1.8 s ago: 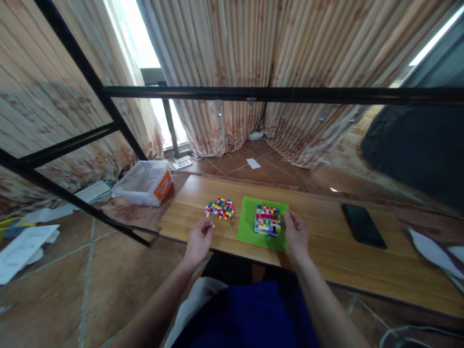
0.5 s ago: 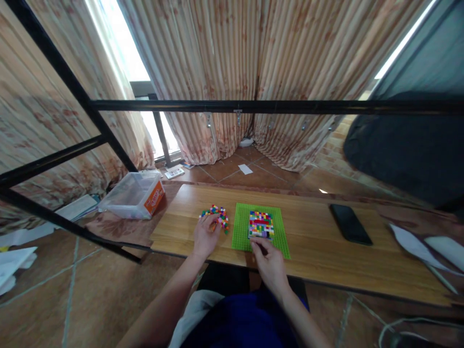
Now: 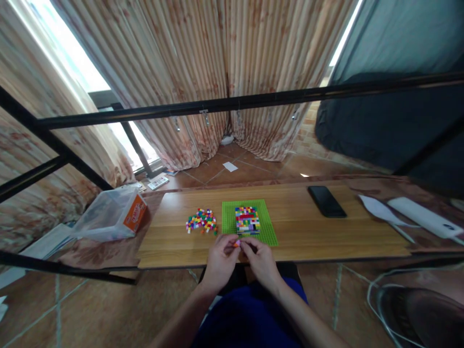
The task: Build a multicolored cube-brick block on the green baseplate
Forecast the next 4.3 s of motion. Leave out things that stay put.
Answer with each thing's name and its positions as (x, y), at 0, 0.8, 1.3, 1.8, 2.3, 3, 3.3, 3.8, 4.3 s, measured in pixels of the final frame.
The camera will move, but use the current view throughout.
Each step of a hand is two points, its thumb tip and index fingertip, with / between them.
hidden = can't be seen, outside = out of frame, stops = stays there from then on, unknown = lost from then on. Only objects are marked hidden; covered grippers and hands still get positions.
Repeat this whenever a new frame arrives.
small pink cube brick: (239, 243) (245, 241) (265, 214) (258, 211) (257, 211) hidden hidden hidden hidden
small pink cube brick: hidden hidden hidden hidden (224, 234) (227, 231) (234, 222) (233, 218) (241, 224)
left hand: (239, 246)/(240, 240) (245, 243)/(246, 245) (223, 235)/(222, 236) (224, 238)/(224, 236) (224, 237)/(225, 237) (228, 231)/(229, 235) (236, 223)/(236, 227) (234, 218)/(234, 221) (243, 226)/(242, 222)
right hand: (241, 242)/(235, 243) (247, 242)/(240, 243) (267, 214)/(262, 216) (258, 213)/(254, 212) (257, 211)/(255, 211) (254, 211)/(250, 204) (254, 210)/(249, 206) (255, 210)/(253, 205) (245, 225)/(238, 225)

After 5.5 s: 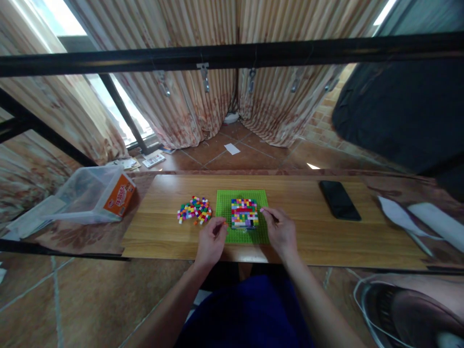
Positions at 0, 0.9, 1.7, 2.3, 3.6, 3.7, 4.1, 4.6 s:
small pink cube brick: (262, 211) (256, 208) (254, 202) hidden hidden hidden hidden hidden
left hand: (227, 226)/(227, 222) (225, 228)/(228, 224) (226, 228)/(229, 225) (226, 228)/(227, 225) (230, 234)/(231, 228) stops
right hand: (264, 211)/(258, 211) (256, 208)/(256, 208) (254, 201)/(253, 201) (262, 205)/(258, 202) (258, 212)/(258, 213) (257, 212)/(258, 214) (254, 213)/(256, 213) (256, 207)/(255, 210)

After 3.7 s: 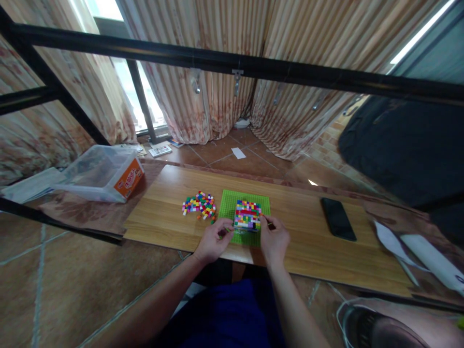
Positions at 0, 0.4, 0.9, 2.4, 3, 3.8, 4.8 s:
left hand: (232, 233)/(234, 228) (232, 233)/(234, 230) (231, 232)/(233, 229) (211, 225)/(212, 223) (231, 219)/(234, 220) (258, 216)/(258, 218) (254, 221)/(258, 216)
right hand: (262, 215)/(261, 218) (258, 216)/(258, 217) (261, 211)/(258, 213) (278, 225)/(275, 225) stops

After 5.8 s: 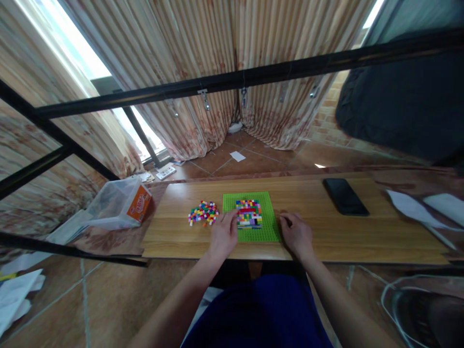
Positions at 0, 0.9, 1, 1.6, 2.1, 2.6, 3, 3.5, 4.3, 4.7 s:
left hand: (234, 220)/(240, 212) (222, 222)/(225, 222) (230, 219)/(232, 219) (253, 213)/(256, 214) (254, 213)/(256, 213) (255, 215)/(256, 214) (255, 216)/(256, 215) (218, 222)/(221, 215) (204, 227)/(207, 227) (223, 220)/(227, 221)

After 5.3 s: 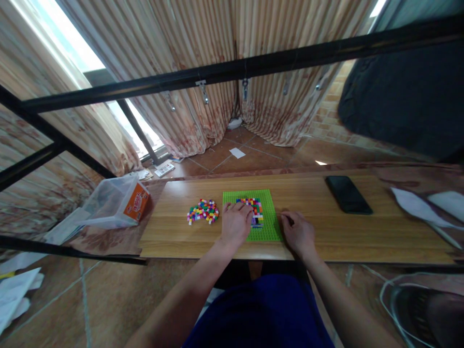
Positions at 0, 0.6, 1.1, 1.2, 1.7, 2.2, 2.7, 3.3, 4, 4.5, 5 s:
left hand: (252, 211)/(254, 214) (250, 213)/(253, 213) (252, 214)/(256, 215) (252, 214)/(256, 215) (244, 216)/(249, 212) (206, 229)/(209, 226) (207, 225)/(209, 227) (243, 216)/(248, 216) (250, 212)/(252, 212) (248, 215)/(253, 215) (248, 217)/(253, 215)

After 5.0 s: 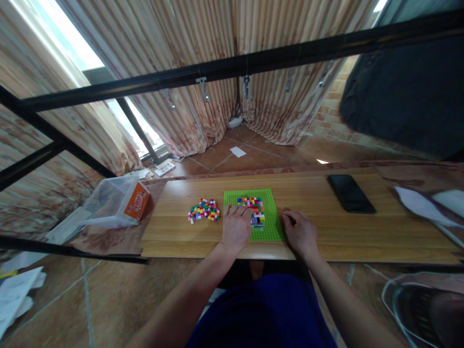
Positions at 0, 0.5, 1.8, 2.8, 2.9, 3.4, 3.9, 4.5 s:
left hand: (249, 216)/(254, 214) (243, 222)/(250, 213) (213, 224)/(215, 226) (247, 213)/(251, 213) (248, 212)/(251, 212) (249, 211)/(250, 211) (246, 214)/(251, 211) (245, 217)/(252, 212)

